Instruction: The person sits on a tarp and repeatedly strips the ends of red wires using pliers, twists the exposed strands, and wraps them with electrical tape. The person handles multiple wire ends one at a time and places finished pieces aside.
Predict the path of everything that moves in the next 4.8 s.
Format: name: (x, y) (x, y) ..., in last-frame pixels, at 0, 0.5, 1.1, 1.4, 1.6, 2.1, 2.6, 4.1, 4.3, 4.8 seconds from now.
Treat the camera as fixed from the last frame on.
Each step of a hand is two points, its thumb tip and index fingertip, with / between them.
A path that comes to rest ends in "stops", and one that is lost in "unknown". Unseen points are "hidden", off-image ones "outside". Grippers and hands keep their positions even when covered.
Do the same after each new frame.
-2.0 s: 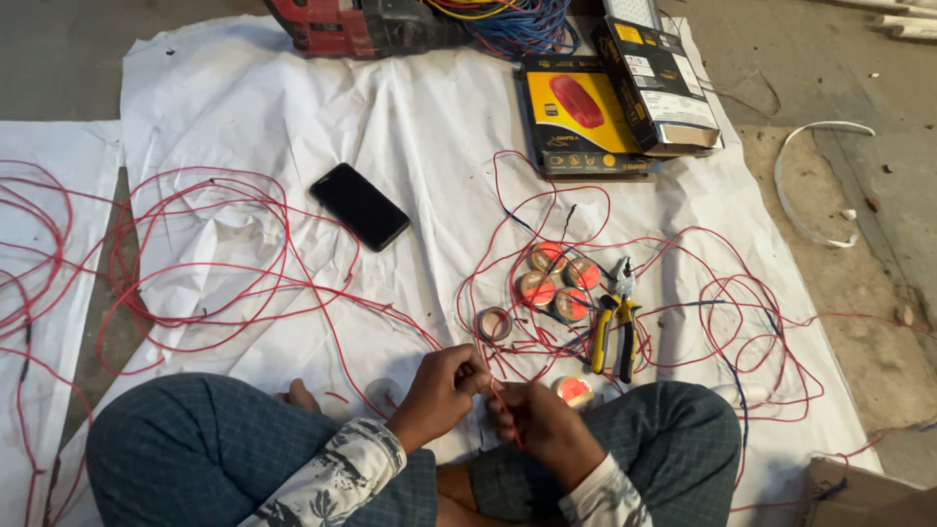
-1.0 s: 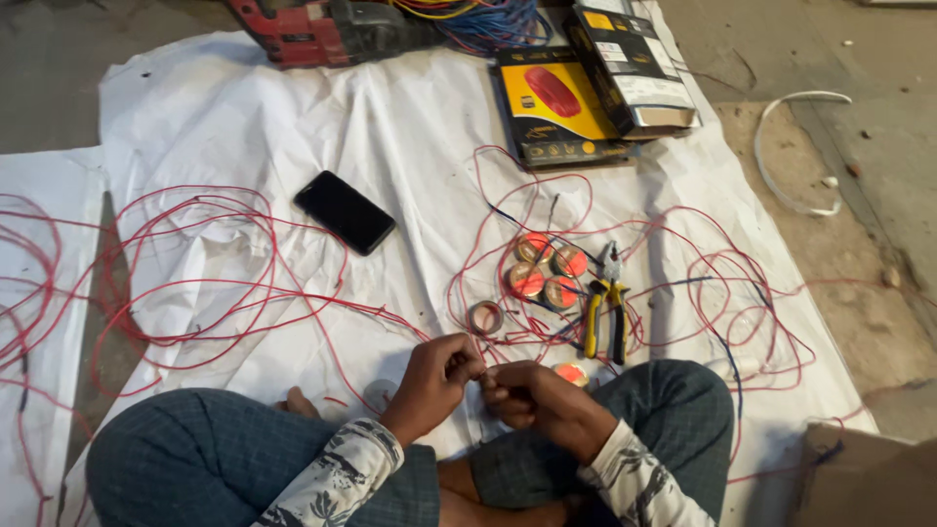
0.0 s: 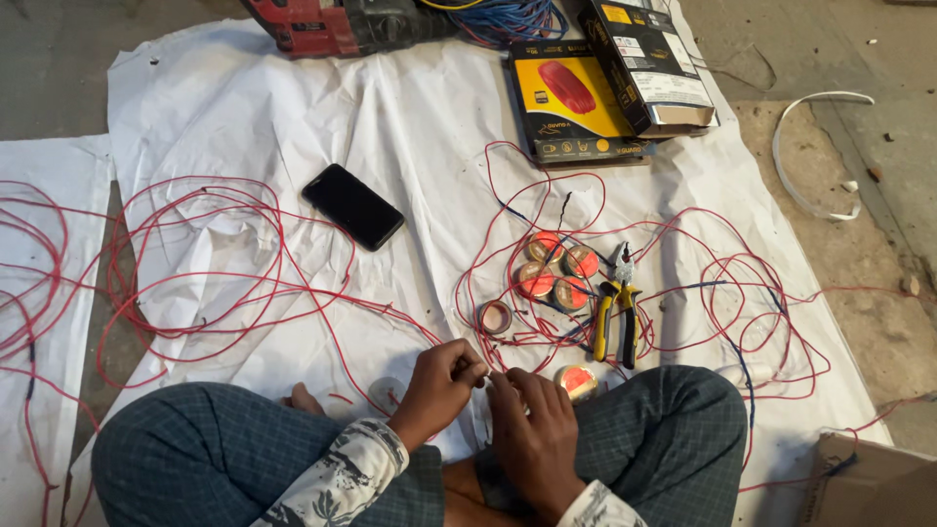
red wire: (488, 378) (492, 378) (489, 377) (491, 380) (492, 380) (493, 379) (492, 380) (509, 385) (507, 387) (507, 379)
left hand: (484, 368)/(478, 373) (489, 375)/(482, 380) (485, 369)/(476, 374) (490, 374)/(482, 380) (494, 375)/(484, 380) (487, 370)/(479, 373) (494, 376)/(481, 379) (512, 396)/(498, 391) (509, 394)/(502, 405) (498, 378)/(500, 403)
right hand: (497, 396)/(499, 370) (491, 403)/(493, 394) (508, 398)/(511, 384) (502, 408)/(494, 385) (503, 388)/(502, 392) (503, 409)/(504, 382) (497, 398)/(502, 400) (517, 395)/(516, 396) (529, 408)/(519, 388) (535, 408)/(518, 378)

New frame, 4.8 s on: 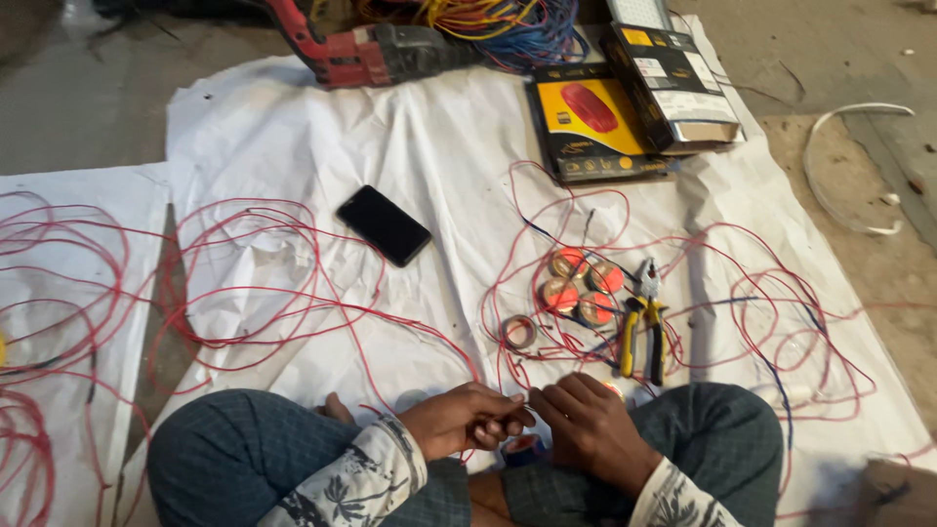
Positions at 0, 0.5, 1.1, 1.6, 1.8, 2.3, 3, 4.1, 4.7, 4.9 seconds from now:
red wire: (526, 400) (527, 396) (532, 396) (523, 396) (519, 397) (516, 387) (503, 379) (462, 323) (486, 345) (487, 350)
blue electrical tape roll: (521, 449) (521, 449) (521, 449) (521, 449) (521, 449) (521, 449) (521, 449) hidden (489, 410) (479, 413)
left hand: (517, 399)/(519, 424) (516, 396)/(524, 404) (525, 396)/(535, 397) (521, 395)/(525, 400) (512, 396)/(517, 413) (498, 384)/(502, 381) (495, 366)/(505, 394) (459, 326)/(464, 330) (479, 354)/(492, 356) (483, 354)/(495, 359)
right hand: (553, 429)/(535, 398) (538, 414)/(533, 405) (542, 402)/(541, 410) (531, 401)/(532, 406) (534, 412)/(531, 404) (530, 381)/(545, 398) (532, 397)/(511, 388) (485, 464)/(473, 439) (499, 435)/(490, 424) (499, 410)/(486, 427)

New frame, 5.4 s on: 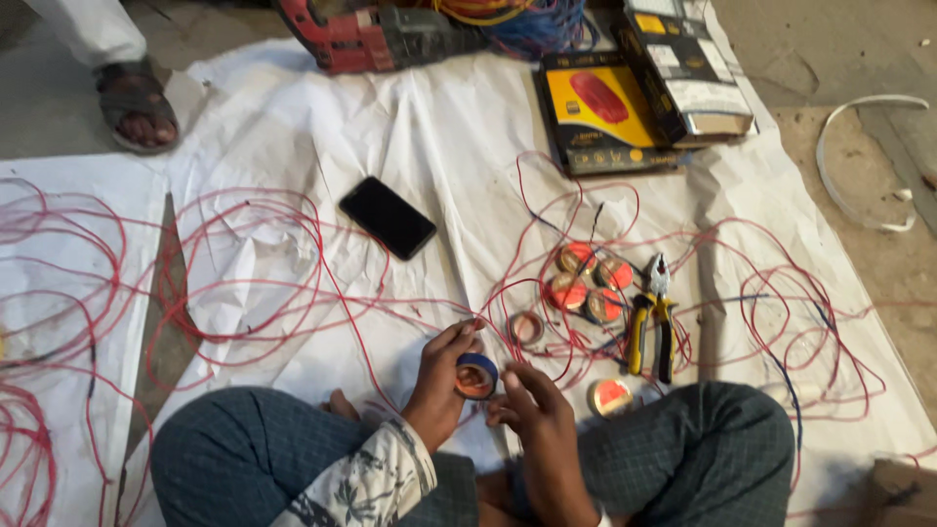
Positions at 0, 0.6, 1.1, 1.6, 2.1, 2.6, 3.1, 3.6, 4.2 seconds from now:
red wire: (477, 321) (472, 309) (465, 307) (510, 331) (529, 344) (519, 348) (507, 343) (499, 346) (518, 355)
blue electrical tape roll: (474, 376) (475, 370) (471, 371) (524, 364) (541, 331) (524, 344) (510, 366) (531, 350) (512, 387)
left hand: (469, 329)/(484, 326) (464, 317)/(479, 316) (459, 316)/(475, 312) (505, 332)/(511, 328) (517, 352)/(525, 319) (510, 345)/(517, 320) (501, 341)/(505, 339) (492, 344)/(490, 344) (504, 353)/(508, 350)
right hand: (518, 380)/(506, 373) (503, 391)/(490, 396) (510, 400)/(495, 402) (523, 366)/(515, 373) (537, 359)/(529, 358) (527, 374)/(523, 359) (518, 391)/(510, 378) (564, 372)/(544, 365) (539, 377)/(527, 343)

